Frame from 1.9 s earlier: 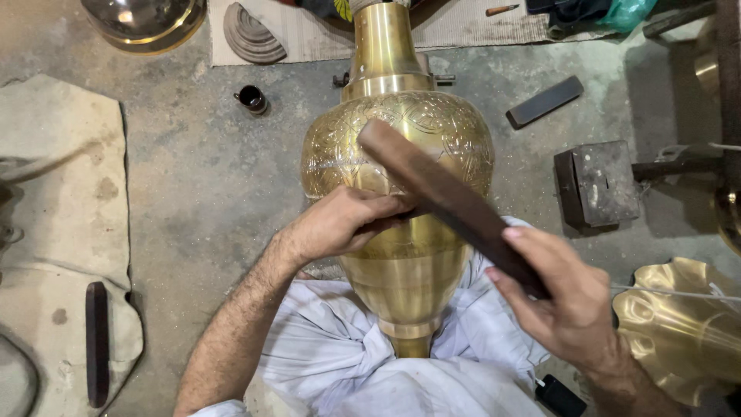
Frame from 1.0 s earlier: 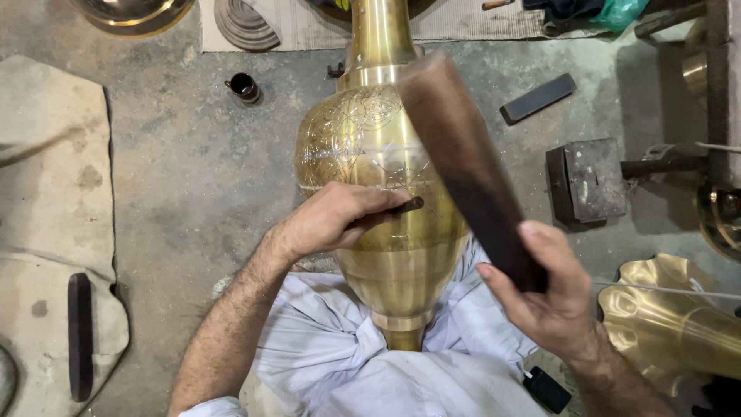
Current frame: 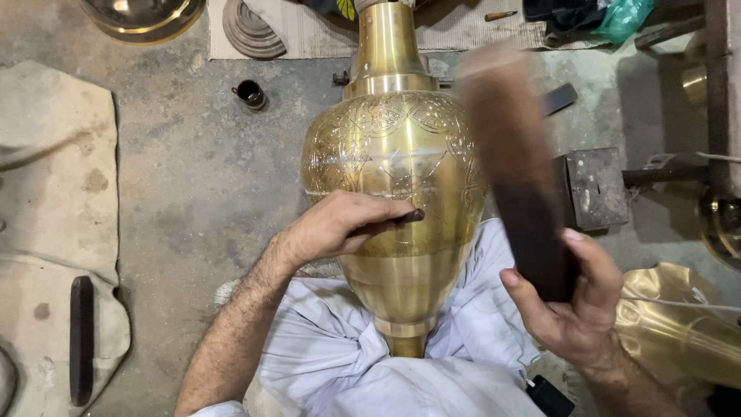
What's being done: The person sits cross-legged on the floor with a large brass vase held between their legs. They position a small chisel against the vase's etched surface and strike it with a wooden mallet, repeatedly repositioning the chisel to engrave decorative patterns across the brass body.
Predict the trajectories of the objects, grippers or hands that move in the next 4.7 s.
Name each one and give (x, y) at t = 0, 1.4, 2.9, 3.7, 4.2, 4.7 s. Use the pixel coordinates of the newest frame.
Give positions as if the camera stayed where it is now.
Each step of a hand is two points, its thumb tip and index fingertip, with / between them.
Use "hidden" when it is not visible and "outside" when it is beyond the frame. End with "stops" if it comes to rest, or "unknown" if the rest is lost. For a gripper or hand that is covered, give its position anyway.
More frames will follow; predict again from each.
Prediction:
flat wooden mallet: (519, 176) (488, 180) (300, 183) (249, 140) (324, 220) (318, 212)
small metal chisel: (408, 218) (403, 215) (358, 216) (356, 220) hidden hidden
left hand: (382, 231)/(415, 206) (388, 230)/(407, 206) (370, 229)/(362, 212) (369, 232)/(359, 210) (369, 234)/(356, 223) (366, 235)/(353, 228)
right hand: (502, 276)/(555, 234) (484, 268)/(525, 224) (410, 224)/(355, 188) (362, 220)/(354, 141) (352, 218)/(353, 184) (354, 221)/(359, 186)

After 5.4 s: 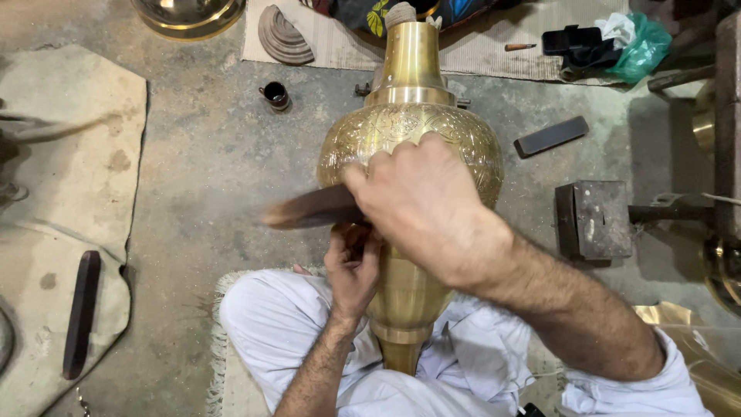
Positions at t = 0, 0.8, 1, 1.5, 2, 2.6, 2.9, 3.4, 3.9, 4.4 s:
flat wooden mallet: (342, 204) (512, 183) (504, 187) (475, 131) (465, 167) (468, 132) (491, 105) (462, 124) (453, 153) (451, 156)
left hand: (378, 233)/(365, 223) (420, 212)/(426, 178) (422, 209)/(430, 176) (417, 211)/(423, 190) (414, 211)/(426, 190) (417, 211)/(423, 185) (418, 211)/(422, 182) (415, 216)/(425, 188) (417, 214)/(422, 188) (418, 218)/(419, 194)
right hand: (367, 201)/(366, 168) (512, 255)/(537, 209) (521, 252)/(546, 193) (517, 221)/(540, 159) (524, 232)/(533, 168) (519, 207)/(541, 154) (530, 206)/(555, 152) (523, 213)/(551, 156) (520, 211)/(532, 154) (519, 213)/(528, 156)

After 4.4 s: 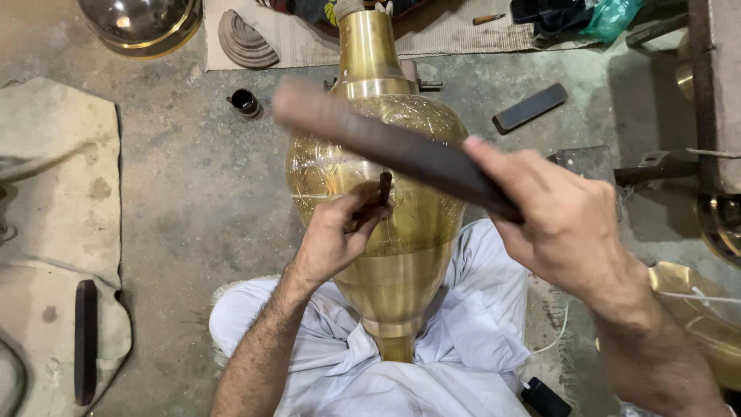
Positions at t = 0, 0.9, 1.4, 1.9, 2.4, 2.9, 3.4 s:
flat wooden mallet: (399, 152) (395, 179) (389, 193) (395, 188) (390, 195) (486, 182) (486, 224)
small metal chisel: (384, 190) (387, 204) (387, 208) (388, 211) (357, 215) (327, 218) (276, 306)
left hand: (384, 215)/(382, 191) (383, 217)/(384, 193) (382, 224)/(383, 204) (382, 225)/(386, 200) (378, 229)/(382, 207) (338, 229)/(328, 202) (291, 314)/(278, 294)
right hand: (476, 201)/(473, 144) (482, 214)/(466, 156) (476, 224)/(468, 164) (485, 226)/(478, 172) (482, 229)/(463, 170) (454, 264)/(470, 229) (460, 295)/(472, 266)

